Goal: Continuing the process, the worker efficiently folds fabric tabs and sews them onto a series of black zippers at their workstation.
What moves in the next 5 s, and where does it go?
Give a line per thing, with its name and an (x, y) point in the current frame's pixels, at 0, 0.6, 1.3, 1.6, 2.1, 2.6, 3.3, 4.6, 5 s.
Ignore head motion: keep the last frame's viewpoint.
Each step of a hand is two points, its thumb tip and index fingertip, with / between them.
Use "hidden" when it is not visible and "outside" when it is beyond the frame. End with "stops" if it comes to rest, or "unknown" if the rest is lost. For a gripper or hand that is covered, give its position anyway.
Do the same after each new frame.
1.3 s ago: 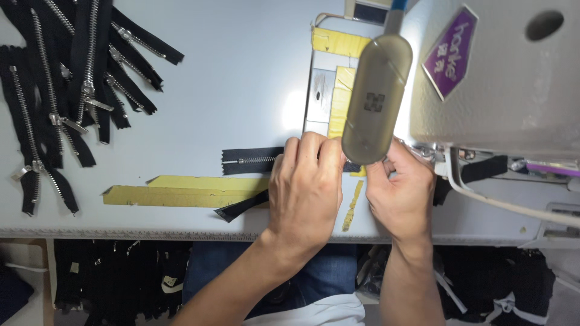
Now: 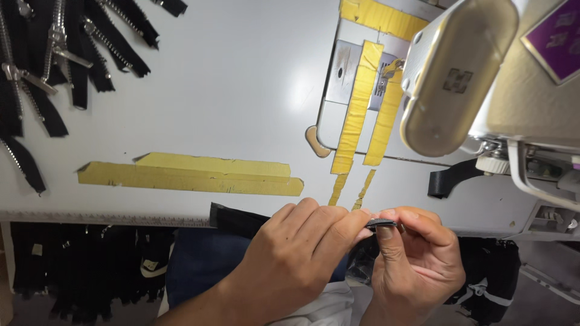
black zipper with metal teeth: (299, 226) (304, 235) (287, 224) (289, 220) (289, 174) (305, 103) (309, 79) (327, 112) (330, 152)
left hand: (367, 239)/(367, 217) (364, 247)/(373, 229) (350, 233)/(354, 228) (353, 231)/(358, 228) (357, 169)/(351, 172) (360, 98)/(355, 108) (362, 79)/(360, 90) (326, 139)/(359, 170) (341, 180)/(311, 156)
right hand: (382, 227)/(407, 225) (384, 236)/(411, 223) (371, 236)/(372, 225) (376, 240)/(379, 225) (378, 169)/(374, 170) (387, 142)/(379, 156) (422, 131)/(457, 112) (373, 207)/(380, 191) (341, 221)/(345, 216)

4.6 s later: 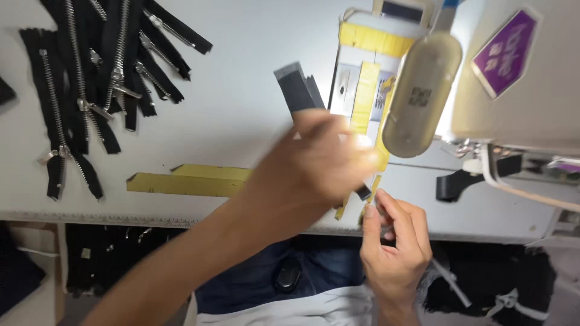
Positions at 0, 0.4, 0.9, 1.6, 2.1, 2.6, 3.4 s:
black zipper with metal teeth: (322, 131) (332, 165) (361, 188) (365, 184) (370, 189) (373, 188) (371, 182)
left hand: (322, 154)/(351, 179) (342, 190)/(315, 169) (372, 170)/(366, 167) (366, 166)/(365, 154) (381, 160)/(370, 164) (383, 149)/(379, 134) (372, 145)/(380, 131)
right hand: (374, 213)/(380, 199) (345, 227)/(349, 223) (351, 234)/(366, 221) (354, 208)/(367, 183) (370, 212)/(377, 200) (367, 216)/(386, 197) (390, 153)/(401, 155)

